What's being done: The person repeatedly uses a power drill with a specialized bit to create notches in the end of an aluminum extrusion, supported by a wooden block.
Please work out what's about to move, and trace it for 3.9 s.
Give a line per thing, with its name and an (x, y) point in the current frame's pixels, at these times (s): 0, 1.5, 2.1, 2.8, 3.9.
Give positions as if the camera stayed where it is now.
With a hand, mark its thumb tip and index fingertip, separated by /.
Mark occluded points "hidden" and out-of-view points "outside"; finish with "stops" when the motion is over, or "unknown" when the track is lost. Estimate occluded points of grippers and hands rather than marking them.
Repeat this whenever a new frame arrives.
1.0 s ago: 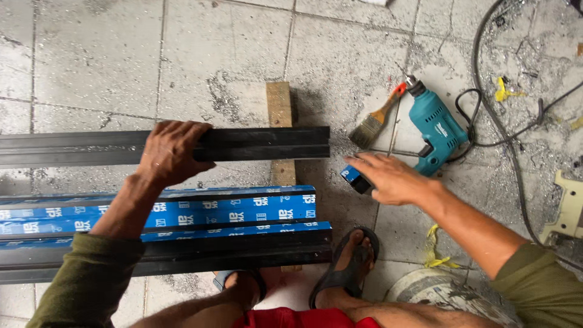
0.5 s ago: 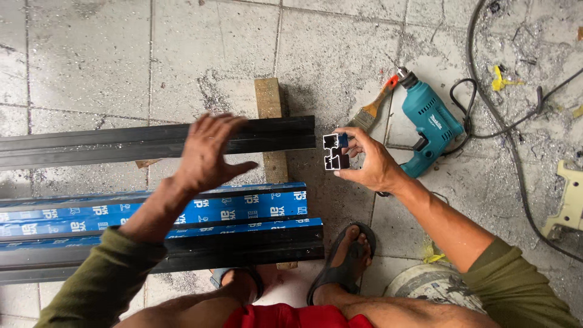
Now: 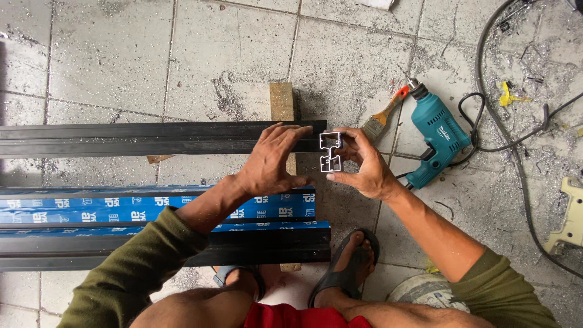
short aluminum profile offcut with blue film: (332, 152) (317, 139) (314, 147) (312, 136) (315, 136)
left hand: (313, 186)/(311, 132) (302, 170)/(312, 122) (313, 173)/(319, 125) (315, 162)/(318, 118) (316, 162)/(320, 118)
right hand: (326, 183)/(335, 135) (322, 163)/(327, 114) (330, 127)/(326, 146) (364, 141)/(371, 143) (362, 153)/(372, 150)

